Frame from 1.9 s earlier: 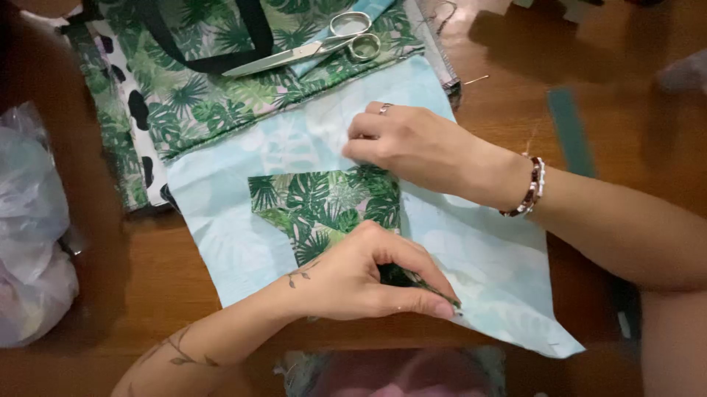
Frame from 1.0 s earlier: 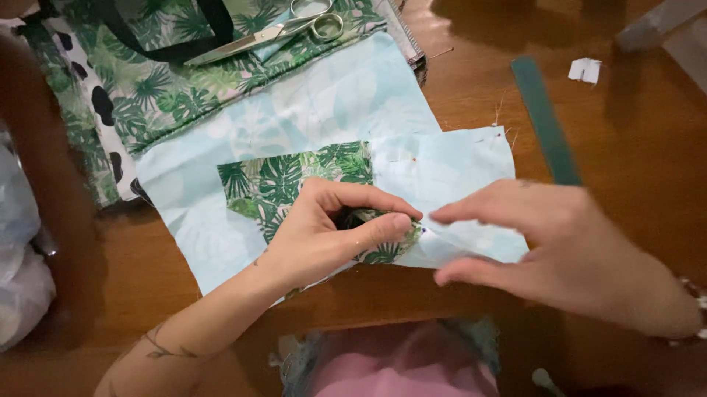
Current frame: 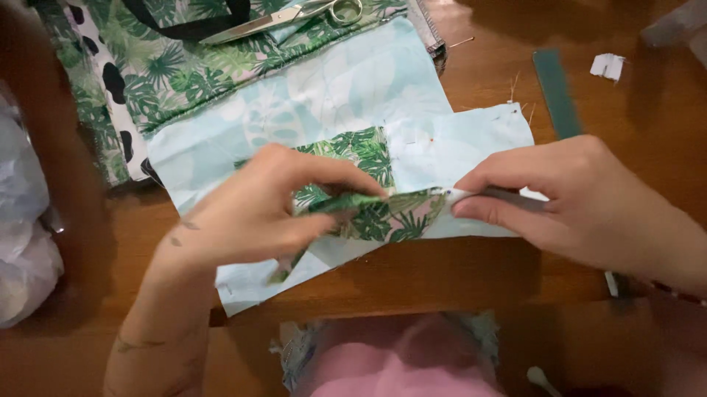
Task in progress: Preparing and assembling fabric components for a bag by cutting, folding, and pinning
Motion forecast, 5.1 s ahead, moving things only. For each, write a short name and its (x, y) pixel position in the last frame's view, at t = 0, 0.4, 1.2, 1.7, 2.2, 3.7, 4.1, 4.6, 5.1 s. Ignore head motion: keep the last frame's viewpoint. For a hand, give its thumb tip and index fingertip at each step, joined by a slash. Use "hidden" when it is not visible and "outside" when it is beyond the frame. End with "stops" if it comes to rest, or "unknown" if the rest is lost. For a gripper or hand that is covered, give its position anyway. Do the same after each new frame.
small leaf-print and light blue fabric piece: (392, 187) (418, 171) (377, 218) (378, 213) (391, 210) (390, 268) (392, 269) (389, 276) (398, 254)
left hand: (355, 216)/(388, 200) (272, 180)/(287, 137) (236, 66)/(252, 105) (257, 89)/(221, 135) (283, 102)/(286, 136) (363, 208)/(360, 215) (352, 194)/(361, 209) (356, 203)/(370, 217) (323, 177)/(325, 175)
right hand: (461, 217)/(464, 206) (486, 163)/(493, 151) (441, 196)/(434, 133) (433, 151)/(412, 142) (431, 165)/(438, 151) (378, 210)/(388, 205) (393, 214)/(401, 211) (382, 220)/(390, 214) (405, 195)/(411, 172)

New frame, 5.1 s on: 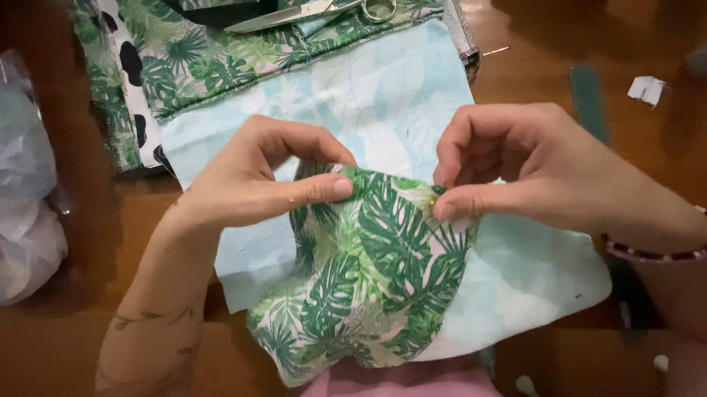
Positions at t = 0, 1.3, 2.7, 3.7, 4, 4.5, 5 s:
small leaf-print and light blue fabric piece: (425, 276) (450, 308) (435, 284) (433, 154) (409, 138) (427, 133) (418, 134)
left hand: (352, 187)/(353, 183) (411, 212)/(402, 218) (380, 207)/(370, 212) (230, 66)/(319, 35) (322, 111)/(277, 19) (413, 233)/(418, 225) (406, 232)/(412, 228)
right hand: (437, 214)/(447, 190) (691, 69)/(679, 81) outside (535, 90)/(530, 68) (492, 131)/(487, 90) stops

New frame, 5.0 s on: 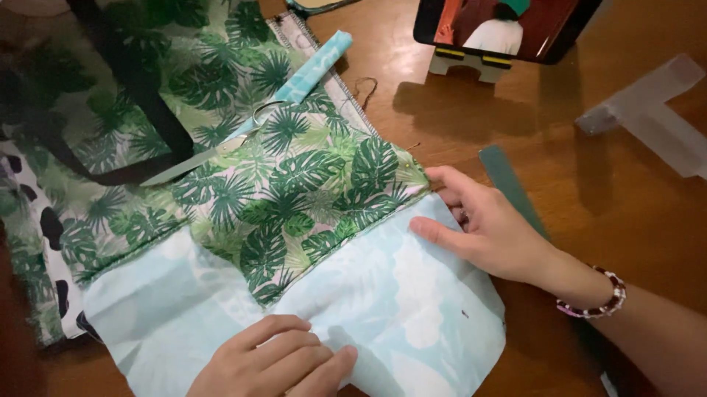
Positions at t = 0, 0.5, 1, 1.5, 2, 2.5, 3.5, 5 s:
small leaf-print and light blue fabric piece: (342, 245) (347, 253) (354, 264) (351, 287) (347, 282) (356, 290) (366, 256) (291, 309)
left hand: (345, 360)/(349, 355) (350, 364)/(347, 352) (341, 358)/(344, 353) (339, 355)/(345, 351) (328, 350)/(337, 334) (327, 323)/(327, 314) (283, 305)/(284, 278) (221, 317)/(154, 250)
right hand: (414, 225)/(407, 187) (433, 187)/(425, 196) (438, 191)/(416, 192) (420, 269)/(440, 260) (421, 227)/(431, 240) (428, 261)/(398, 236) (467, 210)/(465, 168) (369, 305)/(362, 264)

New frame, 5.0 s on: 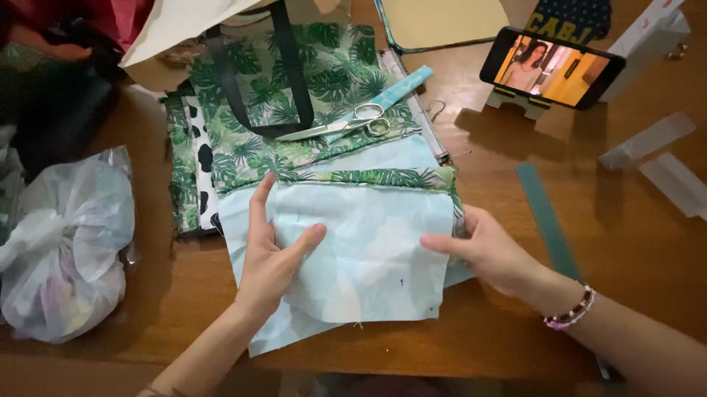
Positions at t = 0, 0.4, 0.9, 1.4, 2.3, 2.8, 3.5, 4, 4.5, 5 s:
small leaf-print and light blue fabric piece: (362, 237) (393, 209) outside outside outside outside (289, 167) (299, 205) (300, 208) (295, 217)
left hand: (320, 225)/(279, 179) (347, 207)/(326, 196) outside (391, 21)/outside (419, 51)/(417, 44) outside (165, 83)/(181, 81) (224, 247)/(216, 211) (250, 264)/(234, 230) (233, 247)/(202, 211)
right hand: (419, 245)/(417, 221) (465, 205)/(454, 186) (481, 210)/(474, 186) (472, 215)/(461, 200) (467, 219)/(461, 207) (473, 214)/(468, 208) (487, 220)/(484, 214) (407, 196)/(402, 174) (351, 181)/(346, 145) (352, 173)/(346, 145)

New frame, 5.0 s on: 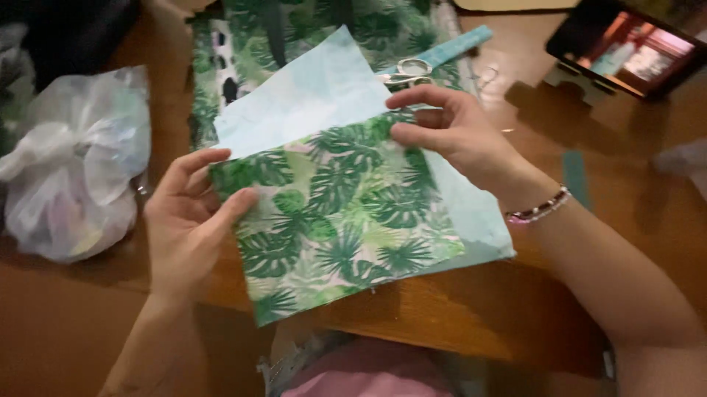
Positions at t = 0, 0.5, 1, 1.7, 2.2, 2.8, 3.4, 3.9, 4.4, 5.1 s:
small leaf-print and light blue fabric piece: (326, 171) (342, 166) (365, 219) (390, 252) (380, 204) (384, 185) (437, 7) outside outside outside
left hand: (258, 193)/(229, 149) (253, 201)/(218, 160) (241, 221)/(259, 190) (270, 249)/(303, 240) (304, 224)/(277, 251) (349, 257)/(376, 219) outside outside outside (554, 7)/outside
right hand: (393, 133)/(390, 101) (433, 154)/(439, 116) (479, 179)/(473, 160) (488, 238)/(479, 221) (455, 213)/(488, 233) (433, 215)/(422, 203) (601, 177)/(614, 142) (569, 204)/(574, 176) (563, 215)/(572, 184) outside/(706, 139)

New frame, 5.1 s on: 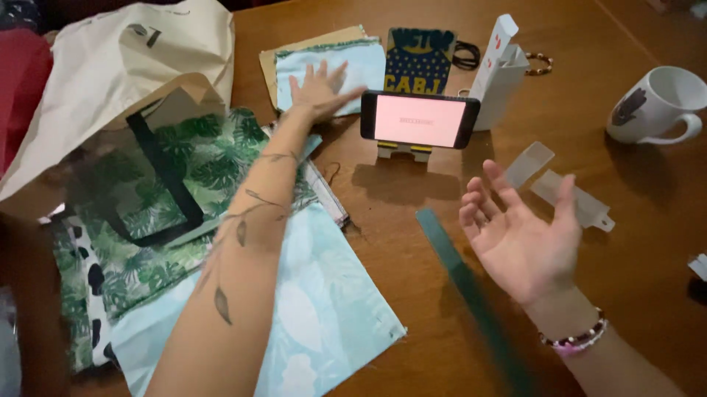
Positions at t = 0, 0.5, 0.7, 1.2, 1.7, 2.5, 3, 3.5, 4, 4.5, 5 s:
small leaf-print and light blue fabric piece: (331, 77) (313, 92) (313, 92) hidden hidden hidden hidden hidden hidden hidden hidden
left hand: (362, 87)/(343, 58) (172, 140)/(216, 131) (80, 213)/(139, 189) (286, 356)/(266, 265) (303, 344)/(293, 257) (292, 373)/(337, 328) (258, 385)/(303, 322) (217, 309)/(241, 261) (216, 307)/(238, 261) (222, 306)/(244, 267) (227, 310)/(245, 272)
right hand: (567, 171)/(488, 167) (522, 184)/(476, 185) (506, 179)/(481, 174) (417, 230)/(402, 229) (392, 255)/(385, 254) (390, 266)/(384, 265) (331, 376)/(312, 270) outside/(262, 304) outside/(253, 336) (275, 323)/(272, 299) (291, 381)/(276, 357)

